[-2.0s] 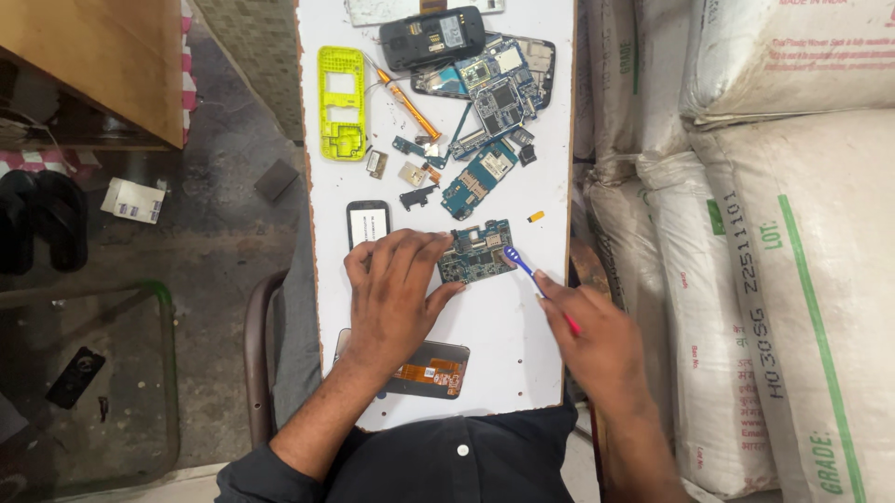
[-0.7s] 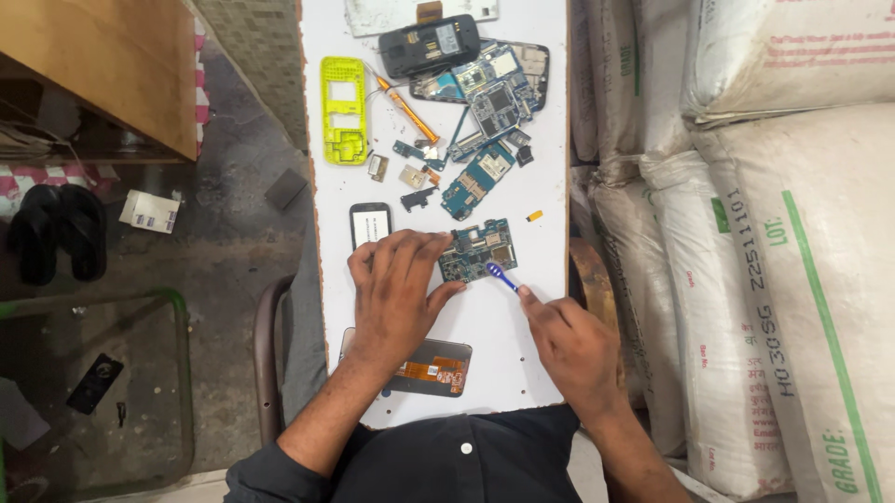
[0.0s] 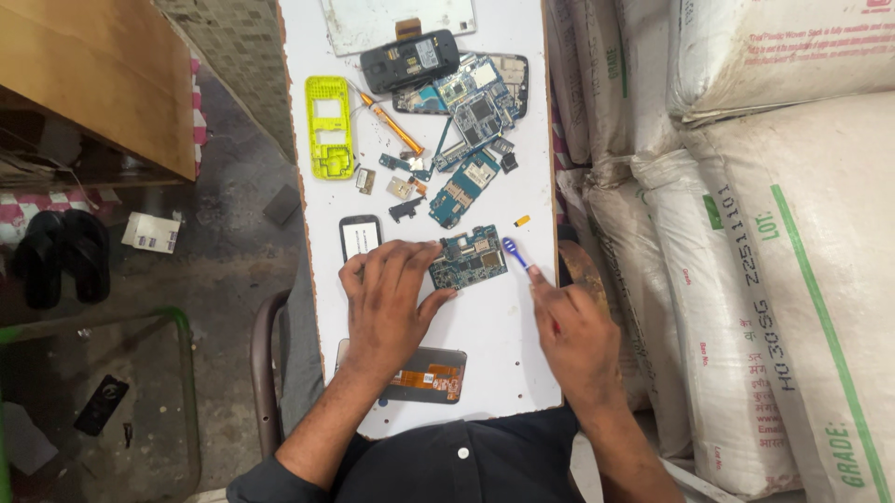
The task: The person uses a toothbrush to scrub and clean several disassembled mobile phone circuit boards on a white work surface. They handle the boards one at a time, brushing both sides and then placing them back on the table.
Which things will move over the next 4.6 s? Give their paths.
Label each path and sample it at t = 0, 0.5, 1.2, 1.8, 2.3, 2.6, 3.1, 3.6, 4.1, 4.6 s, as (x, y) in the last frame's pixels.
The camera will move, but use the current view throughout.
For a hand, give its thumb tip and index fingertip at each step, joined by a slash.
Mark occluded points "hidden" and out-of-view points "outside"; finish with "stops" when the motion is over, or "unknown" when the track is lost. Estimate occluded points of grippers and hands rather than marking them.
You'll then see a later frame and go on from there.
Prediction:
blue and pink toothbrush: (531, 270) (530, 280) (549, 251) (536, 104) (534, 93) (555, 85) (628, 242) (599, 284) (555, 293) (534, 272)
teal rectangular circuit board: (468, 258) (468, 258) (468, 258) (468, 258) (468, 258) (468, 258) (467, 261) (466, 260) (466, 227) (453, 144)
blue L-shaped circuit board with wire: (475, 108) (475, 108) (475, 108) (475, 108) (480, 106) (495, 111) (562, 256) (545, 310) (504, 319) (488, 306)
left hand: (453, 298)/(435, 248) (448, 295)/(435, 246) (446, 298)/(430, 245) (448, 297)/(433, 249) (450, 296)/(435, 247) (452, 299)/(435, 251) (449, 297)/(434, 245) (455, 298)/(429, 242) (460, 267)/(434, 213) (445, 185)/(415, 121)
right hand: (535, 301)/(531, 271) (536, 299)/(532, 272) (535, 265)/(530, 250) (494, 123)/(529, 117) (490, 119)/(521, 107) (524, 103)/(537, 118) (607, 258)/(604, 253) (583, 306)/(583, 299) (539, 313)/(538, 309) (514, 294)/(521, 280)

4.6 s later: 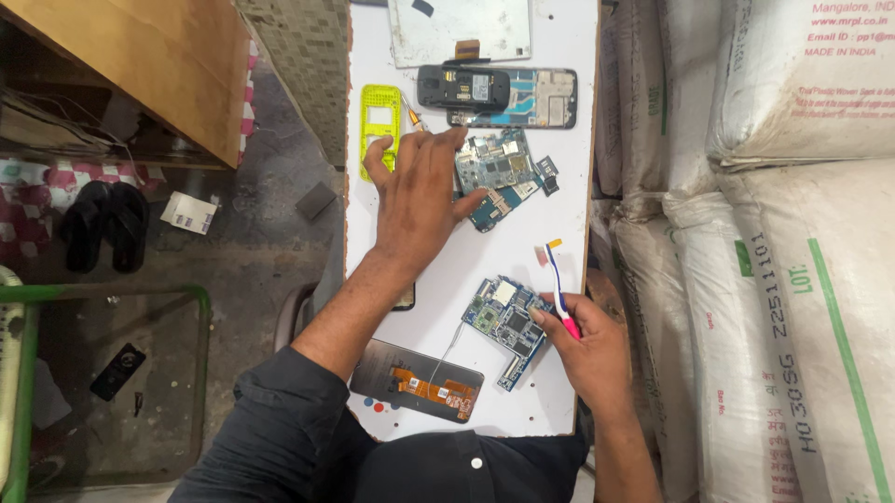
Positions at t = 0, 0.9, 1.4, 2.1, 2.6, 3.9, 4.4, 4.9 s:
blue and pink toothbrush: (558, 295) (547, 256) (553, 315) (573, 278) (536, 359) (573, 275) (555, 268) (547, 304)
blue L-shaped circuit board with wire: (509, 323) (503, 281) (501, 285) (510, 316) (486, 330) (512, 305) (511, 289) (505, 288)
left hand: (481, 199)/(461, 133) (479, 314)/(474, 268) (486, 322)/(477, 265) (484, 337)/(491, 297) (460, 322)/(464, 326) (493, 350)/(477, 286) (486, 324)/(479, 276) (488, 324)/(485, 280)
right hand: (536, 314)/(543, 301) (527, 268)/(548, 244) (544, 330)/(552, 291) (558, 297)/(552, 288) (516, 374)/(521, 353) (540, 290)/(555, 286) (537, 277)/(544, 270) (543, 315)/(545, 279)

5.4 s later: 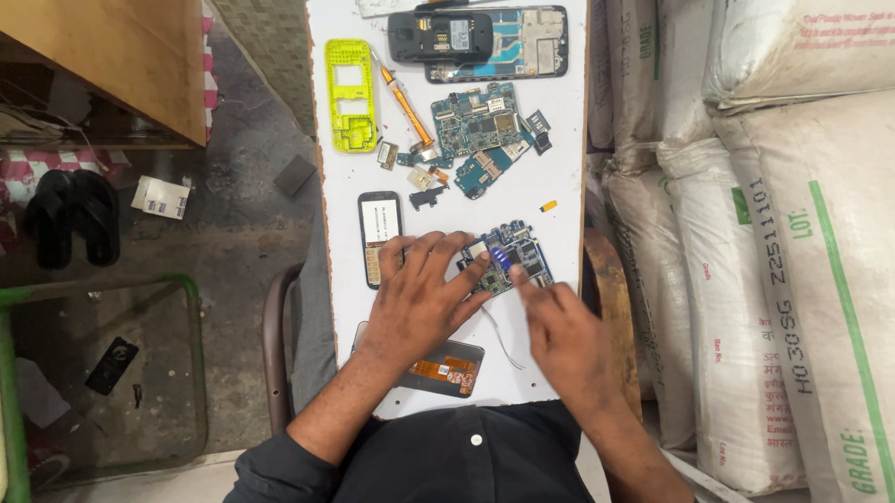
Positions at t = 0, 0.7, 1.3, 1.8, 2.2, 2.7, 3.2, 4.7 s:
blue and pink toothbrush: (519, 281) (537, 268) (521, 277) (535, 285) (536, 279) (496, 290) (488, 297) (546, 294)
left hand: (487, 297)/(484, 257) (486, 300)/(485, 262) (485, 301)/(484, 261) (487, 301)/(483, 261) (486, 300)/(481, 261) (488, 298)/(471, 231) (484, 294)/(473, 234) (484, 296)/(475, 255)
right hand: (533, 307)/(520, 265) (542, 294)/(532, 254) (539, 298)/(521, 262) (547, 313)/(532, 277) (547, 314)/(531, 276) (513, 317)/(495, 278) (512, 321)/(489, 286) (563, 325)/(548, 292)

